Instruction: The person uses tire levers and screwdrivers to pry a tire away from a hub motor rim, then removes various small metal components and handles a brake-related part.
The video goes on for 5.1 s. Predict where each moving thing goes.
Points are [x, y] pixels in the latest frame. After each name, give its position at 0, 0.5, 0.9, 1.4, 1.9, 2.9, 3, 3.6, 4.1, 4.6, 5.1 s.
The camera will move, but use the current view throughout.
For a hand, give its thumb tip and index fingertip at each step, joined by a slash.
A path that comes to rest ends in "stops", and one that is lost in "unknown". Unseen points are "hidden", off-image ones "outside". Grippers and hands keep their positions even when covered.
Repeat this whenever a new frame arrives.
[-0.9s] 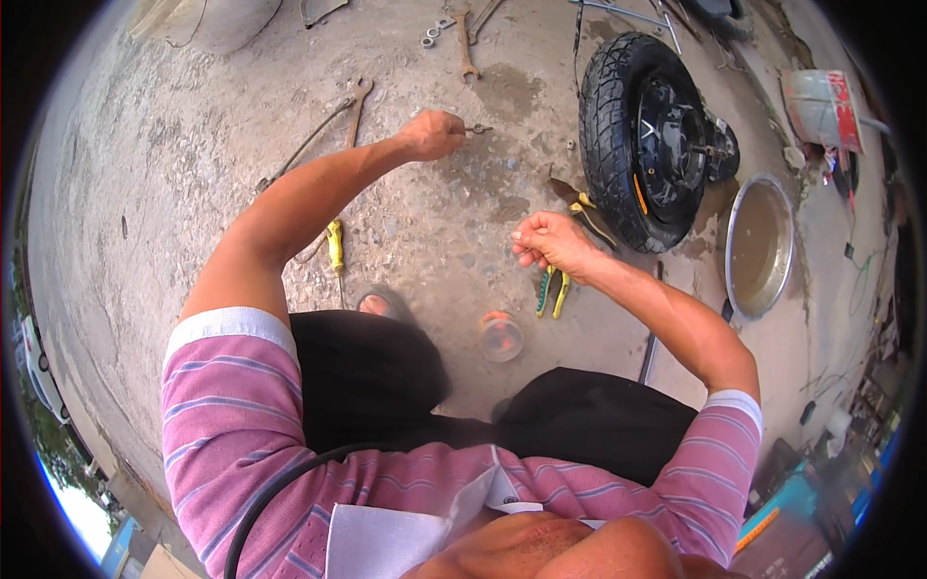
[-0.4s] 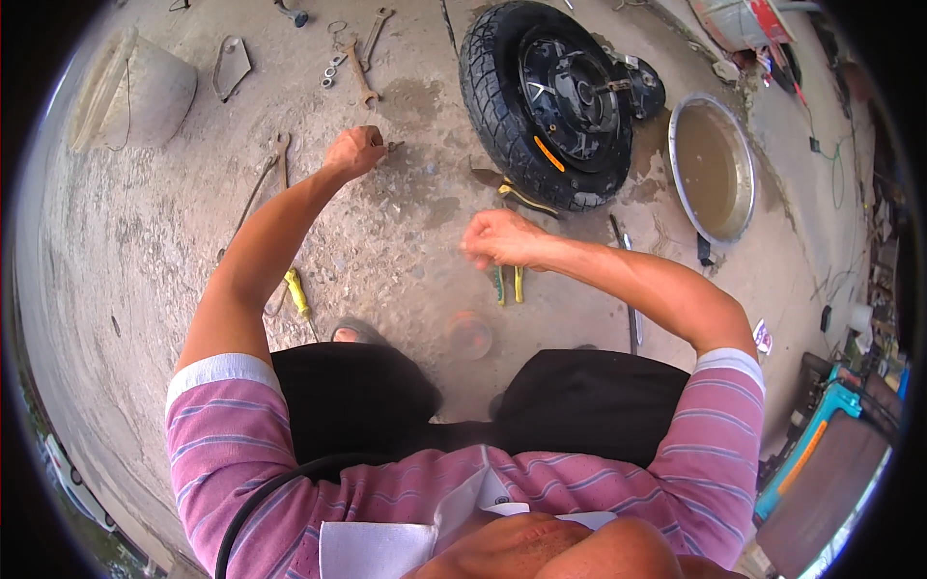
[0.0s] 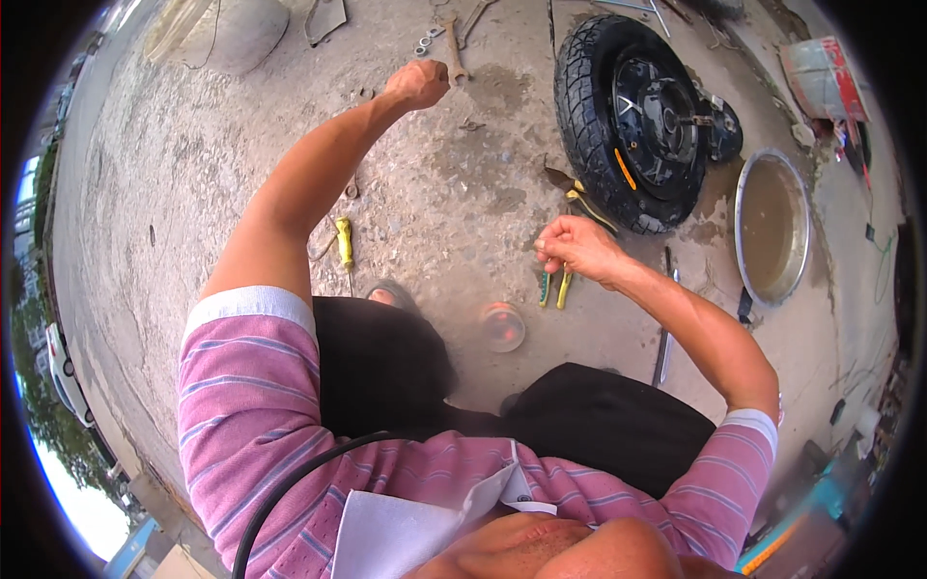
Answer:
round metal drum brake plate with shoes: [723, 130] [723, 130] [723, 130] [723, 130] [723, 130] [708, 138] [700, 137] [777, 111] [804, 242] [797, 247] [794, 240]
left hand: [446, 86]/[442, 85] [438, 94]/[430, 100] [286, 292]/[283, 296] [239, 489]/[239, 485] [465, 464]/[446, 459] [704, 95]/[698, 80] [695, 91]/[690, 76] [794, 121]/[792, 110] [828, 261]/[832, 237] [820, 243]/[800, 248] [815, 229]/[782, 227]
right hand: [537, 243]/[541, 247] [526, 227]/[533, 242] [669, 363]/[662, 384] [725, 519]/[716, 528] [787, 473]/[780, 479] [784, 295]/[776, 305] [787, 295]/[779, 305] [818, 252]/[802, 259] [846, 230]/[816, 215] [834, 228]/[807, 227] [835, 230]/[812, 219]

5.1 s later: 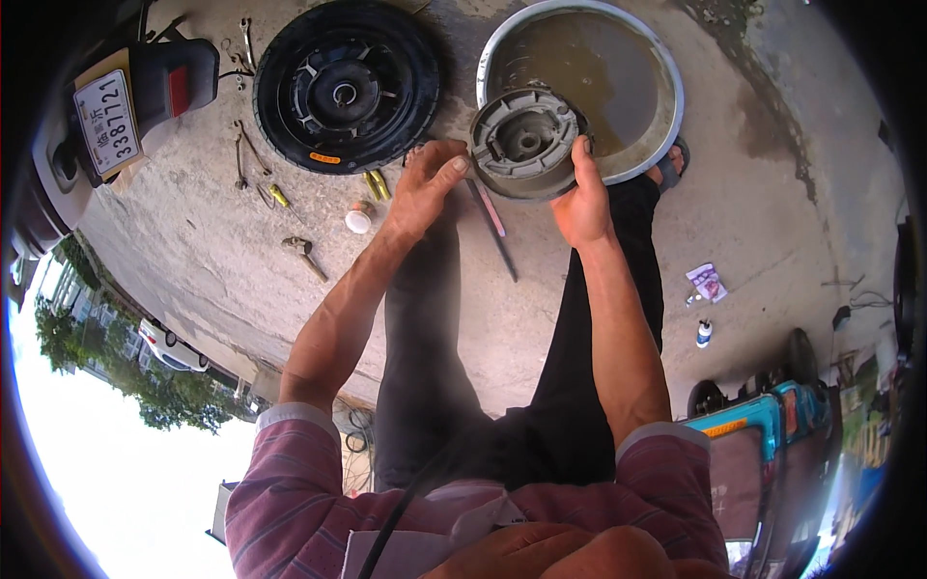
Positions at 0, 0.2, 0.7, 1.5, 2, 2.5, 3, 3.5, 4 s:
round metal drum brake plate with shoes: [529, 142] [520, 146] [517, 132] [524, 90] outside outside stops
left hand: [470, 164]/[463, 149] [488, 170]/[450, 105] [524, 212]/[478, 91] [527, 145]/[491, 47] outside [496, 125]/[482, 100] [437, 192]/[436, 174] [423, 278]/[412, 272] [558, 205]/[545, 199]
right hand: [585, 134]/[550, 115] [545, 160]/[546, 119] [522, 176]/[538, 114] [552, 137]/[549, 89] [579, 141]/[563, 116] [584, 142]/[574, 157] [731, 186]/[721, 176] unknown

